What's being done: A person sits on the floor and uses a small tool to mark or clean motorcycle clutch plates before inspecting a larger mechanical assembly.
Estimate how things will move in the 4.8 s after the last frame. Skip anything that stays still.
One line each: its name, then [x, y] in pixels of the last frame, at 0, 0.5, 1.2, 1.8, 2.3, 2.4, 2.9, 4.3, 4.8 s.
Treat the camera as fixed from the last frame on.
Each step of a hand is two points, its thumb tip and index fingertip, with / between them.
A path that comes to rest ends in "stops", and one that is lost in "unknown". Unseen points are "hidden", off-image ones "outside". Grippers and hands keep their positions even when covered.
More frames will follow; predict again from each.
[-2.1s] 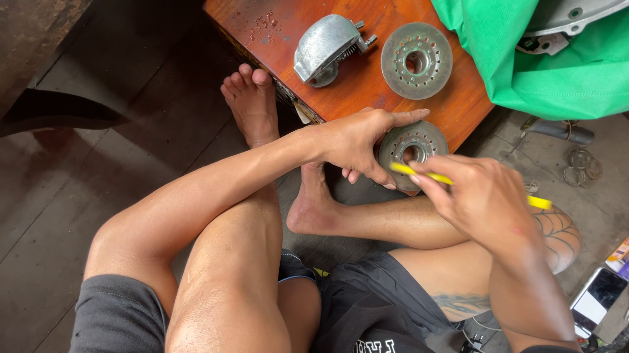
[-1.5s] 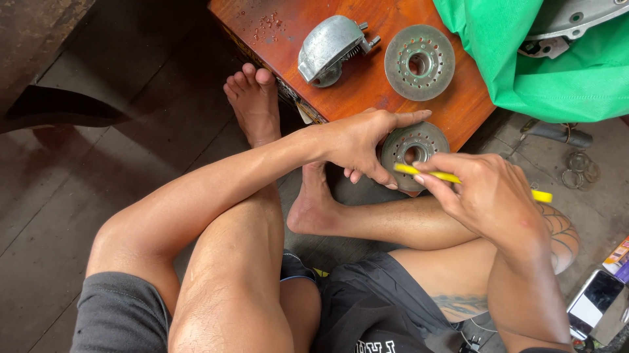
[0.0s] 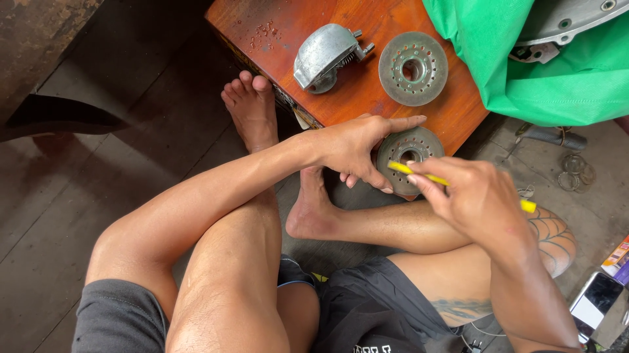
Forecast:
yellow toothbrush: [460, 185] [456, 184] [462, 179] [488, 172] [487, 170] [476, 173] [469, 159] [457, 174] [450, 177]
left hand: [385, 189]/[426, 118] [386, 190]/[427, 117] [387, 190]/[426, 117] [381, 189]/[417, 121] [378, 175]/[375, 146] [376, 174]/[367, 153] [376, 194]/[355, 177] [380, 153]/[357, 166] [379, 143]/[358, 162]
right hand: [419, 175]/[417, 161] [417, 172]/[415, 158] [419, 169]/[416, 158] [448, 161]/[447, 146] [443, 166]/[446, 139] [435, 167]/[436, 139] [427, 151]/[436, 126] [413, 160]/[415, 154] [407, 165]/[409, 159]

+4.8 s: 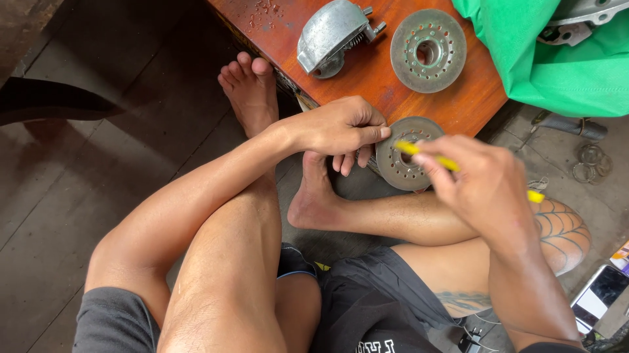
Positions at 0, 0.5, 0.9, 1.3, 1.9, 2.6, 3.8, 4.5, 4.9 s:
yellow toothbrush: [466, 170] [454, 174] [480, 152] [457, 166] [460, 175] [477, 156] [473, 163] [469, 173] [473, 181]
left hand: [390, 132]/[367, 152] [392, 129]/[369, 151] [390, 132]/[367, 152] [389, 136]/[366, 154] [391, 137]/[365, 152] [406, 119]/[385, 137] [404, 121]/[390, 137] [405, 124]/[397, 133] [399, 138]/[400, 143]
right hand: [420, 157]/[421, 150] [410, 162]/[409, 152] [431, 140]/[434, 130] [421, 148]/[424, 138] [421, 163]/[418, 153] [426, 159]/[423, 146] [421, 158]/[419, 149] [423, 167]/[417, 156] [428, 178]/[422, 162]

